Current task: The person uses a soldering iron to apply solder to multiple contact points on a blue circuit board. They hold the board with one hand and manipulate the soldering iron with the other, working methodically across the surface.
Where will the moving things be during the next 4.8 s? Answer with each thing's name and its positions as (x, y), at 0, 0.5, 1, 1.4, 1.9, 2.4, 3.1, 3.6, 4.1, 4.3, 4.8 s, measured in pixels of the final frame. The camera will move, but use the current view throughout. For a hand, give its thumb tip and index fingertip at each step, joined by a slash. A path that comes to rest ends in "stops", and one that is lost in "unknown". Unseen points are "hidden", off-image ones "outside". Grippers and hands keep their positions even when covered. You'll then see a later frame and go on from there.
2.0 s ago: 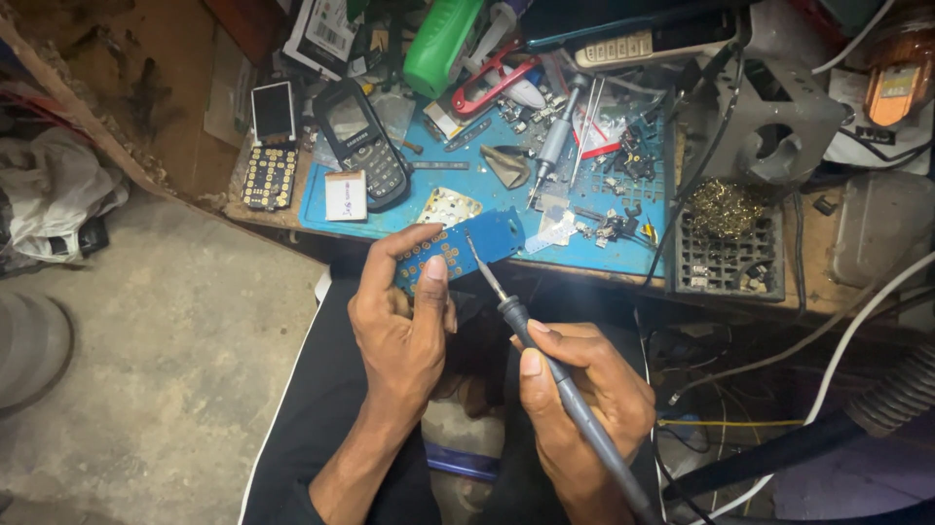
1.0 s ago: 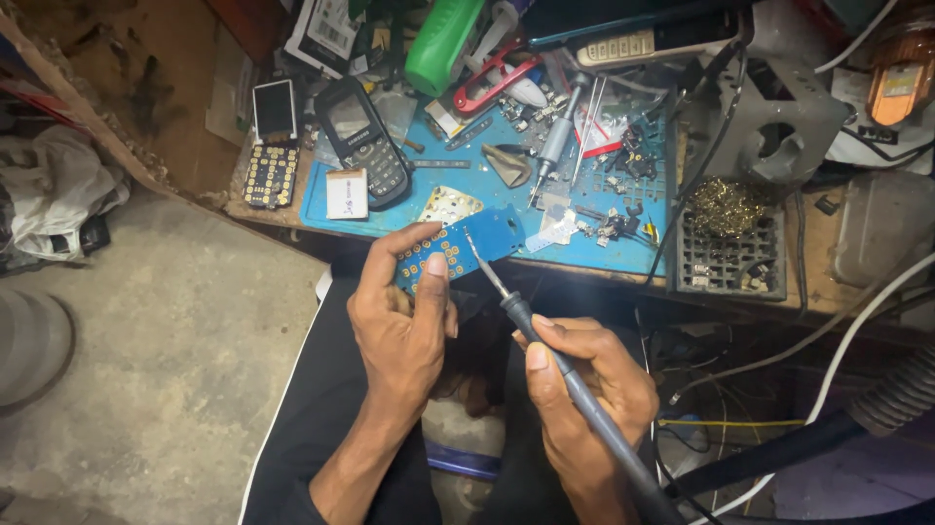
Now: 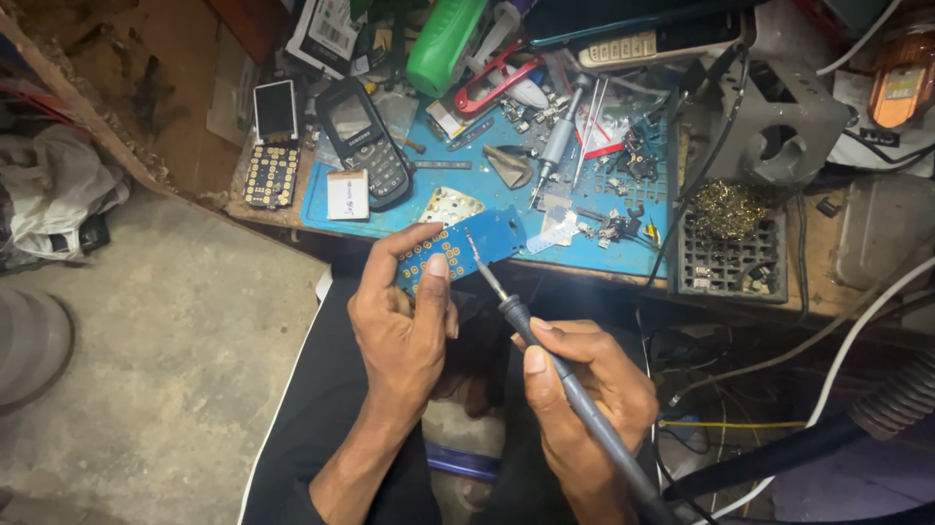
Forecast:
grey soldering iron: (574, 394) (580, 392) (583, 392) (586, 394) (607, 396) (792, 413) (813, 418) (783, 426) (839, 431) (795, 424) (586, 385)
right hand: (534, 352)/(539, 330) (538, 350)/(543, 327) (541, 348)/(546, 330) (546, 354)/(554, 332) (570, 352)/(581, 327) (772, 384)/(803, 356) (782, 366)/(827, 347) (735, 373)/(778, 340) (834, 371)/(834, 366) (783, 402)/(813, 365) (537, 346)/(548, 319)

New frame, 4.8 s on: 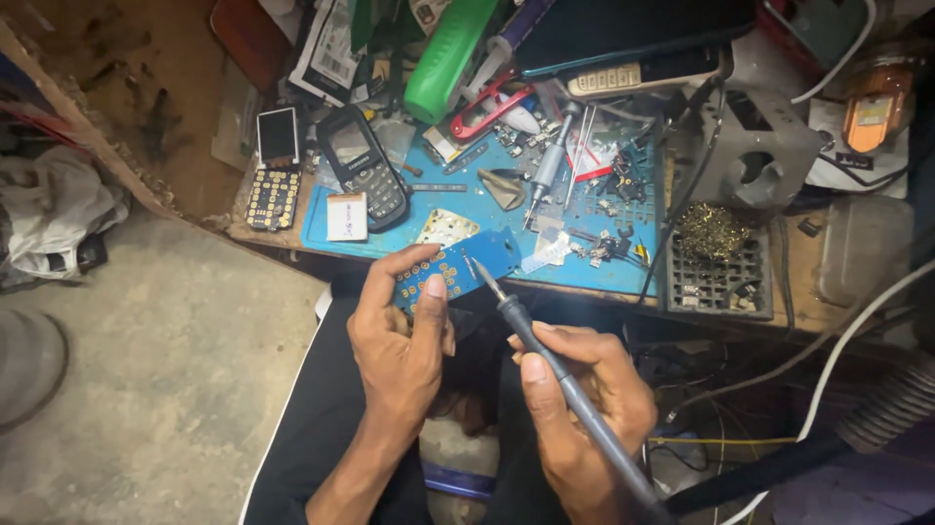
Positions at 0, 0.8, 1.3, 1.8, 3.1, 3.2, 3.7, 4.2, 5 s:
grey soldering iron: (576, 397) (621, 401) (819, 352) (823, 301) (790, 266) stops
small grey-brown cloth scrap: (503, 188) (503, 188) (503, 188) (503, 188) (534, 202) (519, 235) (460, 257) (473, 283) (486, 251)
right hand: (528, 360)/(540, 333) (577, 348)/(600, 318) (778, 255)/(819, 252) (752, 195)/(819, 183) (544, 209)/(555, 199) (527, 246)/(536, 223) (479, 273)/(470, 247) (499, 304)/(486, 279) (492, 288)/(469, 263)

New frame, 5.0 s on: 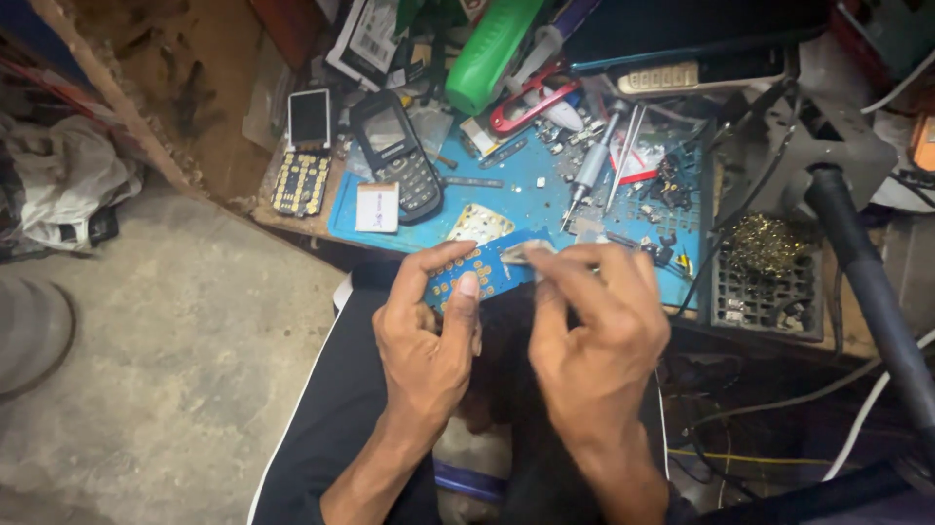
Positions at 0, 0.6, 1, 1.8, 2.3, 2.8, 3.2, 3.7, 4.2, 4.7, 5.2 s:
small grey-brown cloth scrap: (522, 252) (501, 288) (526, 270) (516, 245) (515, 252) (494, 275) (525, 271) (497, 277) (495, 266) (521, 164) (511, 209)
right hand: (531, 292)/(511, 265) (532, 317)/(510, 282) (530, 310)/(518, 279) (521, 271)/(507, 235) (517, 278)/(503, 243) (521, 308)/(501, 273) (525, 311)/(513, 277) (523, 313)/(505, 278) (515, 289)/(497, 258) (534, 190)/(527, 161) (650, 298)/(645, 261)

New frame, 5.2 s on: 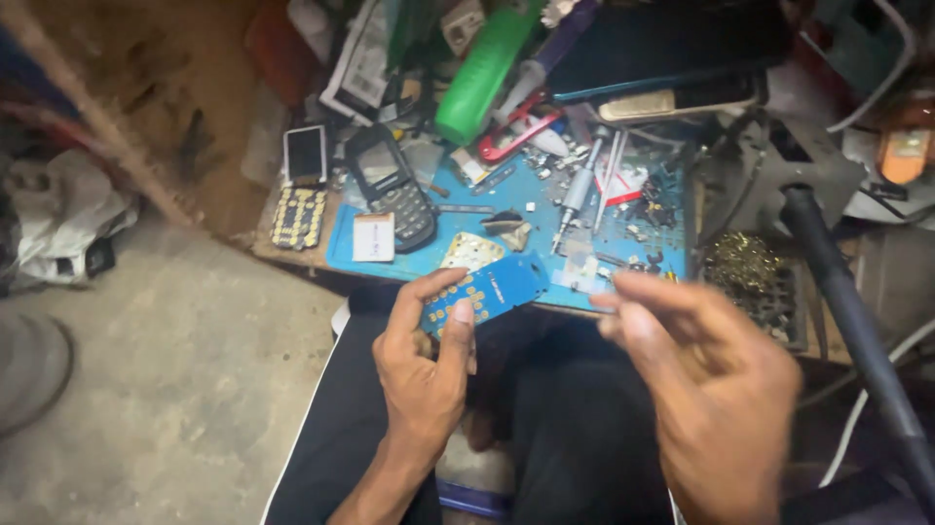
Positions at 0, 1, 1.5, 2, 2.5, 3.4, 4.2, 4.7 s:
grey soldering iron: (847, 305) (920, 410) (728, 428) (614, 420) (619, 419) (606, 349) (596, 357) (610, 350)
left hand: (467, 304)/(463, 275) (468, 305)/(462, 276) (476, 305)/(471, 278) (469, 297)/(465, 269) (472, 300)/(467, 274) (474, 290)/(467, 271) stops
right hand: (639, 319)/(634, 284) (888, 323)/(883, 269) (706, 453)/(700, 331) (579, 372)/(590, 308) (589, 377)/(598, 300) (585, 325)/(577, 259) (562, 331)/(566, 285) (584, 314)/(575, 262)

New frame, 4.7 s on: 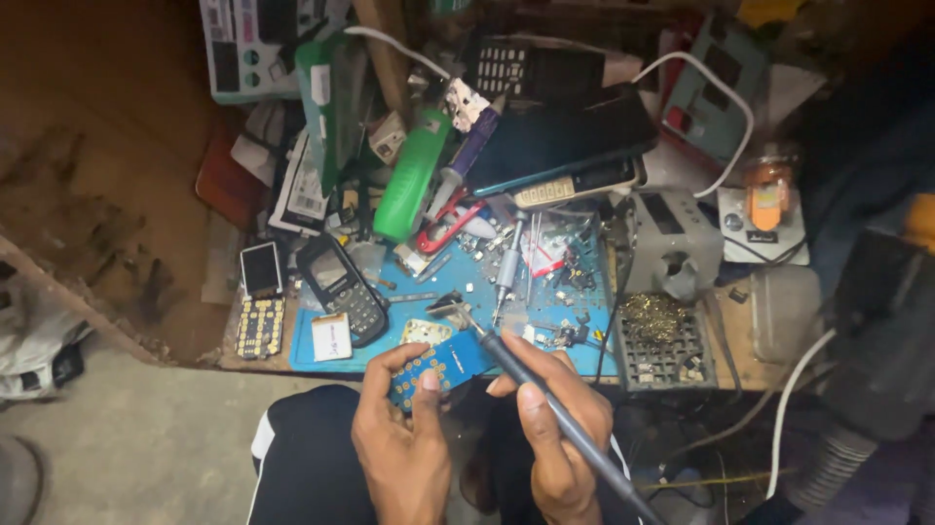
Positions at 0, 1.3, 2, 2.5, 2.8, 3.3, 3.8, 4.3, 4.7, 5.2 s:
grey soldering iron: (558, 414) (597, 464) (596, 474) (590, 460) (591, 455) (589, 453) (591, 451) (592, 458) stops
right hand: (528, 387)/(515, 336) (536, 415)/(534, 398) (531, 419)/(529, 398) (537, 417)/(534, 394) (539, 414)/(536, 388) (534, 409)/(533, 384) (534, 408)/(530, 386) (536, 412)/(532, 390) (532, 412)/(531, 390) (528, 407)/(523, 387)

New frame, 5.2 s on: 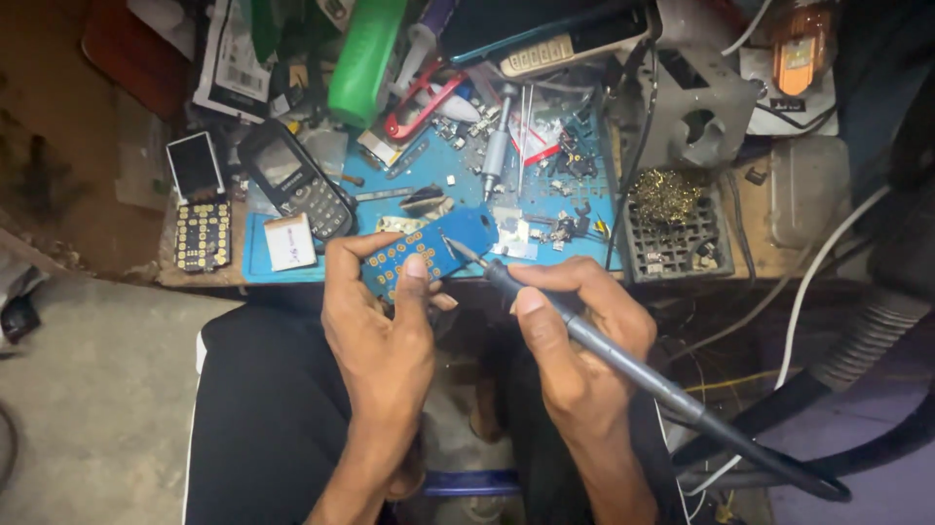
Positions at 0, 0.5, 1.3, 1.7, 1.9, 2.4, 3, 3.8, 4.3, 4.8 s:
grey soldering iron: (605, 350) (608, 359) (617, 334) (609, 345) (603, 342) (590, 348) (583, 351) (582, 357) stops
right hand: (525, 297)/(518, 278) (523, 293)/(519, 277) (537, 283)/(523, 268) (534, 288)/(525, 272) (535, 294)/(528, 275) (517, 299)/(519, 275) (513, 299)/(512, 273) stops

